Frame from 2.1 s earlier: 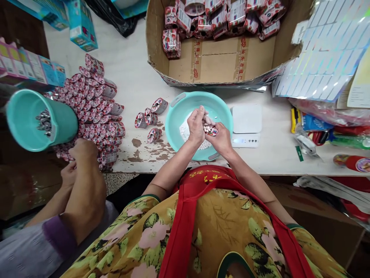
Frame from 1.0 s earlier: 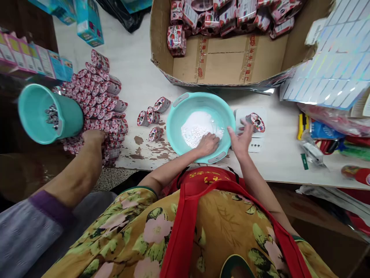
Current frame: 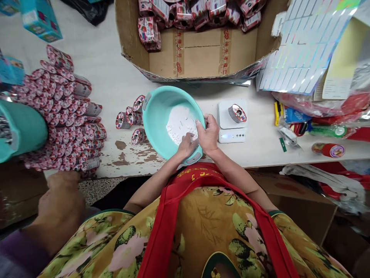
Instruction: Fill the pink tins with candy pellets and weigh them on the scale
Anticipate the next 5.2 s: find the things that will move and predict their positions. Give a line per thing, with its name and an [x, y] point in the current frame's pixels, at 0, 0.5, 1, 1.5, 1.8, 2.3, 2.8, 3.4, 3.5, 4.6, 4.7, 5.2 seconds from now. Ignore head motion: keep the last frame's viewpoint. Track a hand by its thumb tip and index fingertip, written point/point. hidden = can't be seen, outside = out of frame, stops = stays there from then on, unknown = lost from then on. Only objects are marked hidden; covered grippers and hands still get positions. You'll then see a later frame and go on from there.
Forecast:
teal plastic basin of candy pellets: [173, 125] [184, 122] stops
pink candy tin: [252, 5] [252, 5] [252, 5] [237, 13] [232, 23] [190, 128] [191, 124] [191, 122] [191, 121] [207, 104] [206, 104] [197, 109]
left hand: [197, 140]/[194, 137] [193, 122]/[195, 127] [190, 121]/[189, 125] [185, 118]/[182, 123] [173, 113]/[175, 117] [165, 101]/[170, 114] [174, 99]/[176, 110] [174, 91]/[180, 103] [175, 90]/[180, 103] [208, 123]/[208, 124] [209, 131]/[209, 132] [182, 139]/[178, 136]
right hand: [198, 121]/[200, 120] [210, 116]/[213, 116] [236, 37]/[243, 26] [237, 23]/[245, 24] [229, 37]/[236, 15] [189, 132]/[185, 125] [184, 129]/[185, 121] [186, 127]/[187, 118] [186, 127]/[187, 119] [203, 102]/[207, 96] [201, 101]/[206, 96] [192, 108]/[196, 99]

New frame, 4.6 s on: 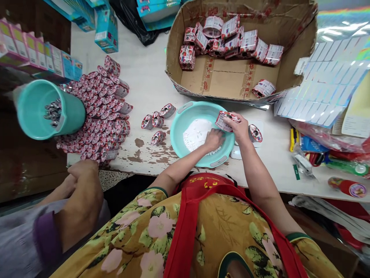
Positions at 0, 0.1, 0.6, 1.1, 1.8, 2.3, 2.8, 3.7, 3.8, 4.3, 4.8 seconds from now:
pink candy tin: [227, 121] [226, 121] [218, 125] [223, 126] [207, 138] [209, 138] [225, 147] [275, 166] stops
left hand: [223, 138]/[223, 139] [223, 146]/[222, 147] [196, 149]/[192, 145] [221, 149]/[217, 151] [198, 114]/[200, 128] [202, 114]/[201, 127] [193, 119]/[193, 125] [251, 133]/[257, 135] [254, 133]/[258, 133] [248, 127]/[246, 128] [254, 139]/[253, 138]
right hand: [224, 119]/[228, 114] [223, 118]/[226, 114] [216, 123]/[219, 116] [220, 123]/[225, 118] [203, 142]/[203, 133] [202, 142]/[203, 133] [216, 151]/[221, 140] [268, 164]/[274, 161] [267, 163]/[274, 160] [270, 165]/[277, 162] [268, 165]/[276, 162]

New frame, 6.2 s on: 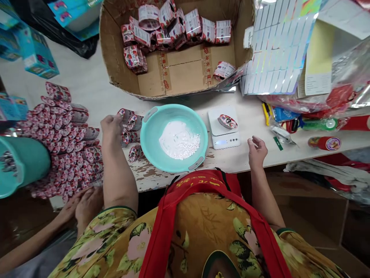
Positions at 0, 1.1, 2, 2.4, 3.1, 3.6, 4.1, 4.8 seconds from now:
pink candy tin: [227, 121] [227, 121] [230, 124] [143, 119] [138, 148] [134, 150] [134, 150] hidden
pink candy tin: [224, 70] [224, 70] [224, 70] [224, 70] [233, 87] [240, 103] [222, 143] [208, 134]
left hand: [125, 108]/[125, 119] [215, 115]/[219, 115] [226, 127]/[233, 123] [146, 125]/[136, 115] [140, 145]/[136, 142] [176, 139]/[178, 137] [173, 129]/[177, 127] unknown
right hand: [249, 140]/[252, 137] [251, 142]/[253, 140] [245, 135]/[247, 133] [237, 81]/[243, 67] unknown

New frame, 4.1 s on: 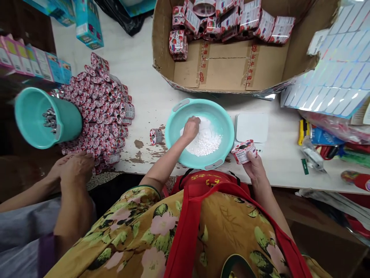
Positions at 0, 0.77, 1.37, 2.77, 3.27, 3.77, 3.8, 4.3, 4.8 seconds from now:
teal plastic basin of candy pellets: [199, 134] [199, 134] [199, 134] hidden [182, 187] [151, 259] [152, 256] [112, 271] [94, 258]
pink candy tin: [245, 151] [233, 139] [250, 152] [230, 83] hidden hidden hidden hidden hidden
right hand: [246, 151]/[244, 144] [236, 139]/[234, 133] [254, 153]/[254, 146] [236, 170]/[239, 164] [209, 187]/[206, 178] [166, 248]/[164, 236] [164, 248]/[161, 238] [126, 255]/[124, 248] [108, 248]/[105, 242]

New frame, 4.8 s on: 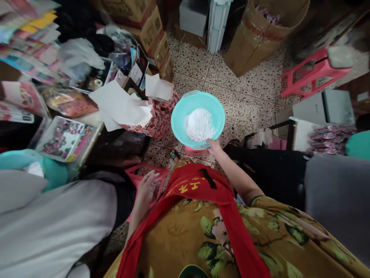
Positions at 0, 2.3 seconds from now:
left hand: [156, 174]/[154, 171] outside

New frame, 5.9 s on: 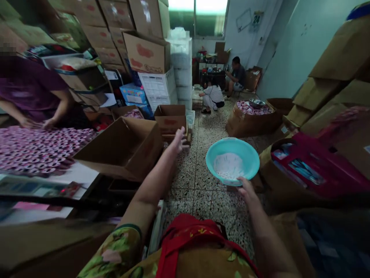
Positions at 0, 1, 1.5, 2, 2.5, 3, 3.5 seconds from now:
teal plastic basin of candy pellets: [232, 161] [236, 94] [236, 81] [232, 80] [218, 88] [216, 93] hidden
left hand: [183, 126]/[181, 129] [216, 102]/[214, 105] [238, 89]/[239, 90] [231, 88]/[231, 89] [216, 95]/[216, 96] [216, 102]/[217, 102] [214, 100]/[214, 100]

